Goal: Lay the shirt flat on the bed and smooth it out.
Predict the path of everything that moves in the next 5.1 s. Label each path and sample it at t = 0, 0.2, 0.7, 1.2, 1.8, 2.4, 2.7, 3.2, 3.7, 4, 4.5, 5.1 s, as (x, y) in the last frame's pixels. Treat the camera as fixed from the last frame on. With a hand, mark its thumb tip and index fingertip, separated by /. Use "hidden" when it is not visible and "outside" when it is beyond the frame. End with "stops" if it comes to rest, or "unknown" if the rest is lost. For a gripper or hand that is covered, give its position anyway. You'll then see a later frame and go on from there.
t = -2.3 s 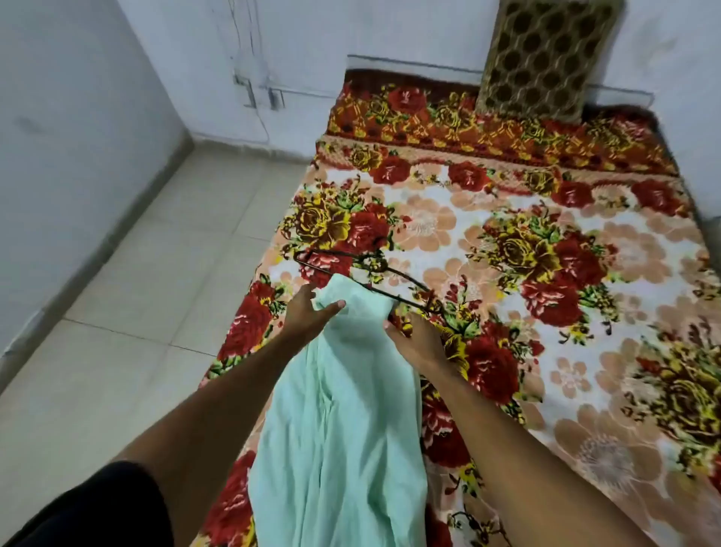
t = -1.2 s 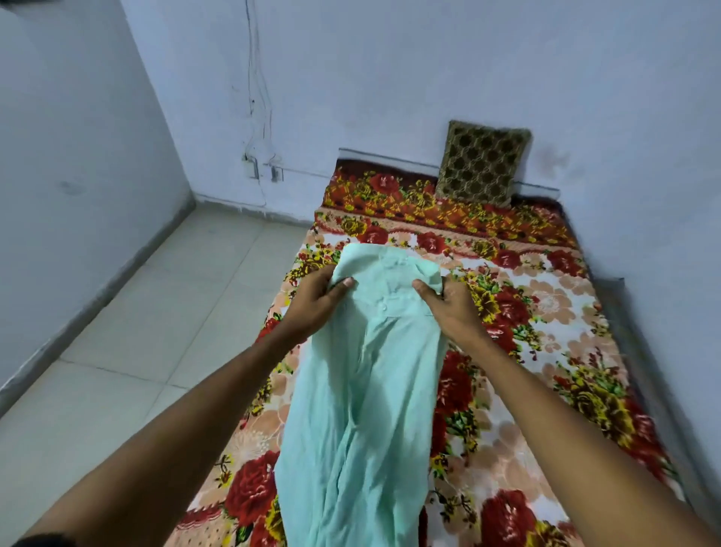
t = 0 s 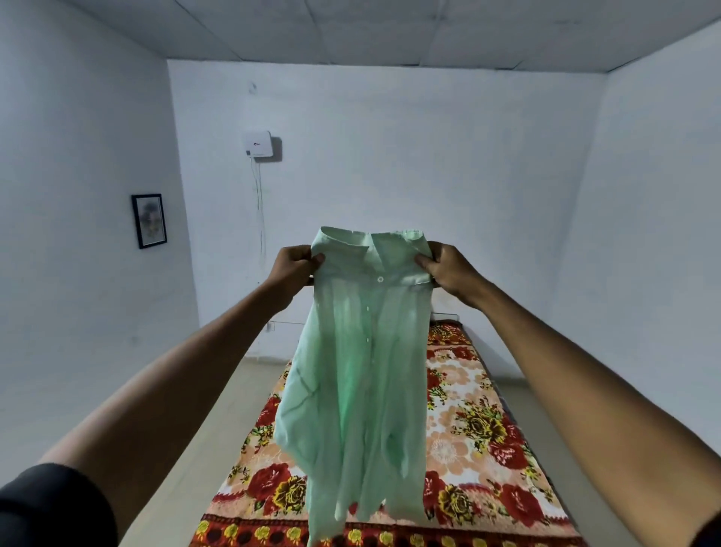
mint green shirt: (363, 378) (357, 412) (329, 545) outside outside (348, 449) (352, 438) (355, 466) stops
left hand: (318, 261)/(322, 264) (302, 274)/(310, 278) (281, 279)/(271, 302) (291, 373)/(291, 375) (292, 406)/(294, 412) (332, 354)/(328, 357) (338, 360)/(336, 363) (343, 400)/(334, 405) (340, 420)/(334, 422) (333, 414)/(327, 420) (323, 416)/(317, 422) (297, 452)/(292, 455)
right hand: (418, 258)/(408, 257) (415, 273)/(405, 276) (389, 301)/(387, 301) (390, 383)/(387, 367) (369, 424)/(378, 411) (370, 357)/(382, 365) (369, 362)/(374, 368) (371, 405)/(377, 405) (356, 429)/(348, 418) (356, 425)/(349, 417) (352, 421)/(348, 417) (309, 464)/(310, 447)

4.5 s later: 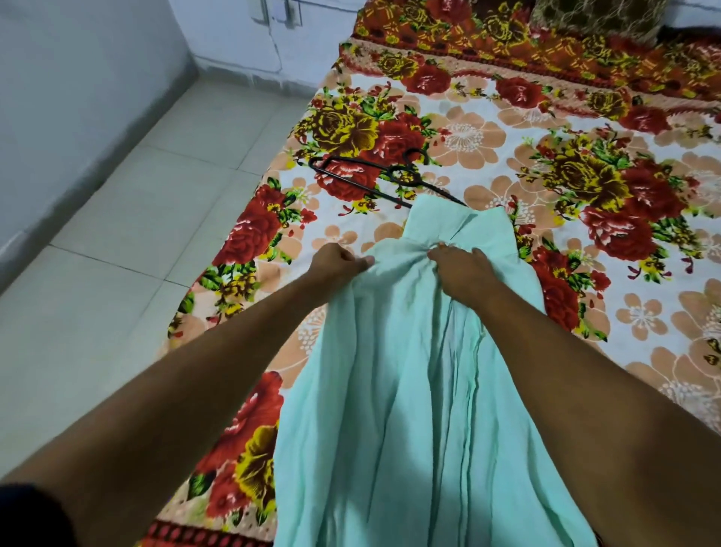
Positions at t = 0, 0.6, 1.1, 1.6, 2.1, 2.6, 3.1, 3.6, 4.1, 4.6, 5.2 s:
mint green shirt: (434, 383) (438, 389) (442, 398) (442, 426) (442, 439) (431, 436) (443, 447) (440, 430) (400, 449) (400, 449) (421, 426)
left hand: (374, 260)/(357, 272) (302, 347)/(290, 348) (209, 373)/(203, 397) (198, 528)/(202, 511) outside outside outside outside (318, 505)/(303, 431) (472, 335)/(467, 285) (486, 341)/(484, 294)
right hand: (442, 270)/(430, 254) (333, 370)/(336, 326) (314, 397)/(330, 338) outside/(260, 505) outside outside outside outside (377, 458)/(380, 428) (485, 326)/(505, 303) (512, 364)/(534, 363)

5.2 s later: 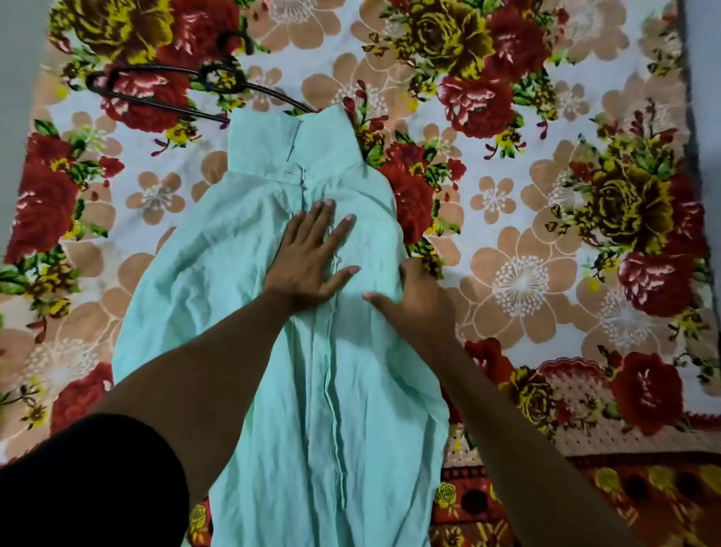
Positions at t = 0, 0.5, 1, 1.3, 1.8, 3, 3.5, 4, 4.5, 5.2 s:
mint green shirt: (310, 350) (306, 346) (303, 357) (307, 354) (299, 367) (316, 408) (318, 401) (314, 388) (311, 388) (325, 424)
left hand: (352, 264)/(346, 214) (387, 284)/(383, 238) (423, 387)/(427, 342) (419, 413)/(425, 363) (463, 479)/(449, 489) outside outside outside outside/(507, 542) (648, 546)/(615, 521)
right hand: (370, 286)/(398, 275) (404, 332)/(453, 309) (469, 374)/(492, 375) (516, 407)/(510, 420) (470, 531)/(461, 512) outside outside outside outside outside

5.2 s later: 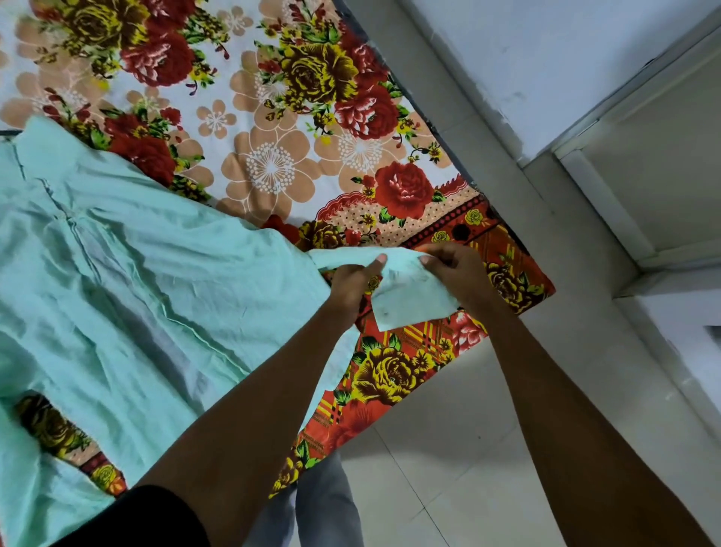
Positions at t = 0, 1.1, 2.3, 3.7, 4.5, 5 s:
mint green shirt: (141, 327) (163, 304) (148, 319) (146, 320) (133, 328) (115, 332)
left hand: (389, 260)/(384, 265) (389, 330)/(393, 321) (245, 393)/(245, 398) (201, 468)/(197, 459) (174, 465)/(170, 466) (168, 470)/(162, 447)
right hand: (425, 260)/(419, 254) (413, 322)/(421, 302) (281, 415)/(279, 409) (193, 449)/(211, 432) (217, 457)/(210, 457) (181, 444)/(177, 436)

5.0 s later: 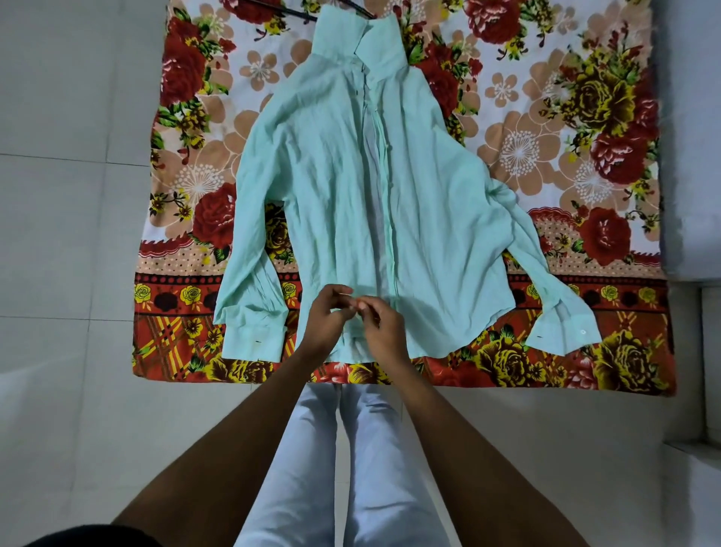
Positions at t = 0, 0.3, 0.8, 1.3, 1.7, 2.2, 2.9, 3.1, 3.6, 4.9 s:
mint green shirt: (377, 203) (379, 203) (377, 213) (379, 218) (377, 216) (375, 213) (375, 218) (372, 220) (376, 219) (374, 213)
left hand: (350, 317)/(350, 300) (348, 327)/(330, 303) (343, 327)/(340, 310) (303, 329)/(305, 314) (284, 338)/(287, 330) (302, 357)/(290, 332) (342, 328)/(341, 323) (332, 334)/(321, 339) (321, 340)/(318, 335) (315, 340)/(317, 329)
right hand: (365, 307)/(361, 300) (362, 320)/(360, 303) (368, 302)/(363, 307) (398, 305)/(391, 319) (362, 326)/(367, 320) (361, 325)/(369, 315) (362, 330)/(371, 329) (357, 316)/(365, 310) (381, 349)/(370, 339) (381, 330)/(388, 332)

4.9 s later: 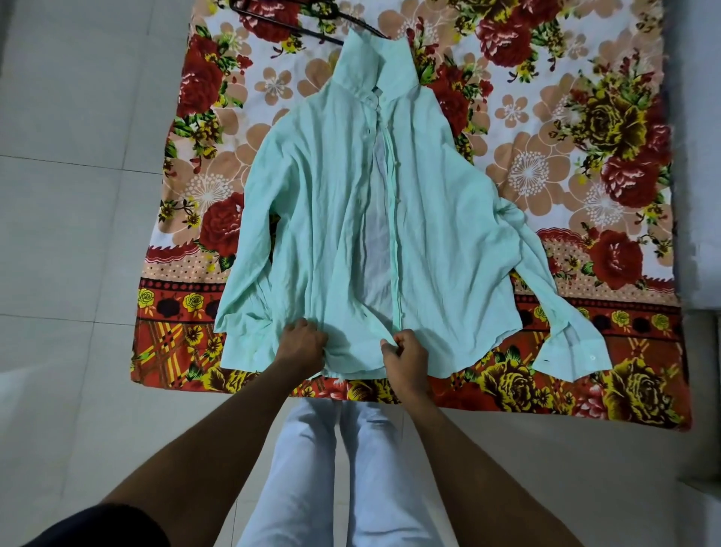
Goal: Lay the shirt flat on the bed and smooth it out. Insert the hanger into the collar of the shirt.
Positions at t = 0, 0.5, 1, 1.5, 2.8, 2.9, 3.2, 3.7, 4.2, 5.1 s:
mint green shirt: (380, 226) (380, 228) (377, 215) (373, 213) (380, 225) (375, 228) (375, 228) (375, 228) (375, 228) (376, 171)
black plastic hanger: (321, 20) (321, 20) (321, 20) (321, 20) (321, 20) (321, 20) (321, 20) outside outside (433, 66)
left hand: (316, 352)/(319, 341) (348, 318)/(333, 304) (333, 314)/(328, 302) (327, 312)/(327, 298) (334, 300)/(329, 300) (346, 248)/(338, 244) (338, 144)/(326, 133) (327, 111)/(320, 77) (321, 97)/(313, 67) (374, 107)/(354, 97)
right hand: (384, 345)/(390, 347) (356, 316)/(369, 300) (354, 268)/(360, 269) (360, 268)/(355, 277) (383, 286)/(392, 285) (377, 250)/(384, 247) (353, 162)/(359, 159) (327, 48)/(348, 20) (314, 7)/outside (431, 107)/(462, 66)

